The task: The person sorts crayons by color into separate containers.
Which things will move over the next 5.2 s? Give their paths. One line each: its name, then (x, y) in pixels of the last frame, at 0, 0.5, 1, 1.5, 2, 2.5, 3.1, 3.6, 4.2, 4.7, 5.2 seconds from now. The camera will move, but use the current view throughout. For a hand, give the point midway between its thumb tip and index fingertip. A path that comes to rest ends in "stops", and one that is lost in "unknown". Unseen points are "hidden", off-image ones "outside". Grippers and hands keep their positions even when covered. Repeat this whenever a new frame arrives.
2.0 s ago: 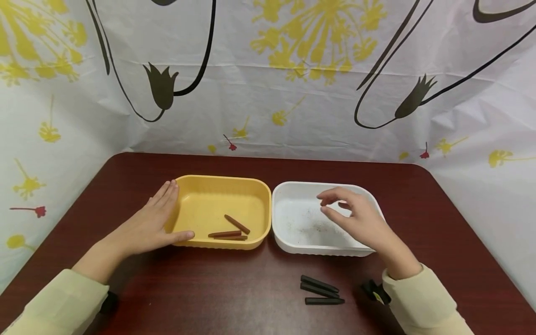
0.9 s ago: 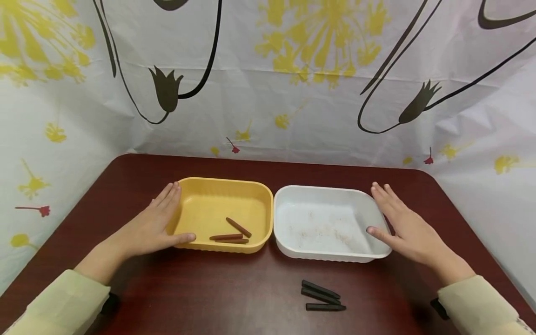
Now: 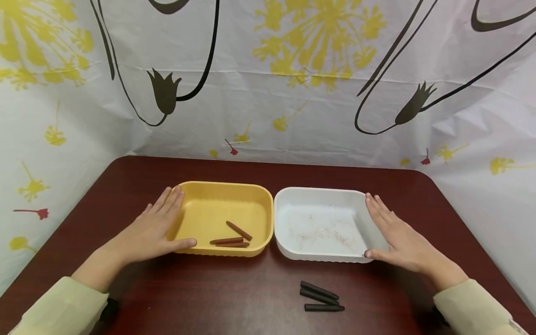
left hand: (194, 215) (209, 216) (242, 231) (275, 249) (300, 272) (327, 295) (327, 293) (317, 297) (312, 298) (309, 296) (308, 293)

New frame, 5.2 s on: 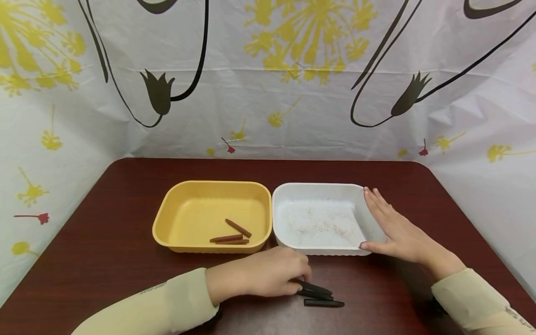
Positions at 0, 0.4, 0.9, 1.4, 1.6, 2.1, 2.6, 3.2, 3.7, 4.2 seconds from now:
black crayon: (313, 288) (319, 278) (314, 246) (309, 227) (311, 224) (311, 229) (309, 233) stops
left hand: (308, 287) (312, 276) (311, 246) (310, 227) (311, 224) (311, 229) (313, 224) (328, 240) (330, 257) (328, 280)

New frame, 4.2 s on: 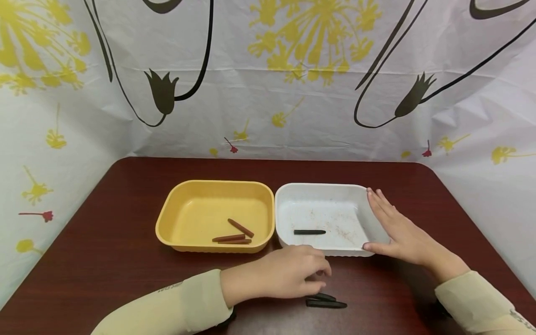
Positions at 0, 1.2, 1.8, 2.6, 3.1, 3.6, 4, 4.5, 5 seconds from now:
black crayon: (320, 296) (319, 294) (320, 295) (323, 285) (323, 271) (320, 248) (318, 238) (314, 231) (310, 243)
left hand: (331, 281) (316, 296) (314, 295) (316, 285) (319, 270) (317, 248) (314, 238) (313, 231) (312, 232)

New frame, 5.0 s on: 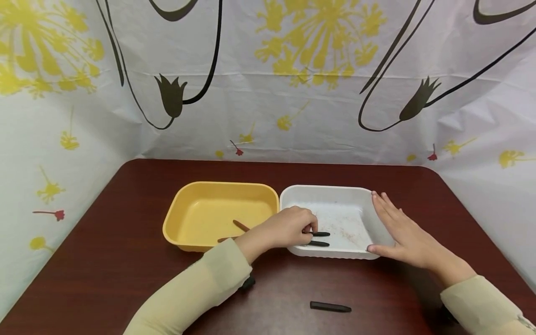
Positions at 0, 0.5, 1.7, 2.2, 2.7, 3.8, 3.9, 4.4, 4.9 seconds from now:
black crayon: (330, 307) (330, 307) (330, 307) (332, 306) (332, 307) (326, 287) (326, 284) (325, 265) (325, 254)
left hand: (316, 234) (326, 239) (337, 291) (330, 307) (326, 310) (320, 288) (318, 286) (319, 265) (320, 254)

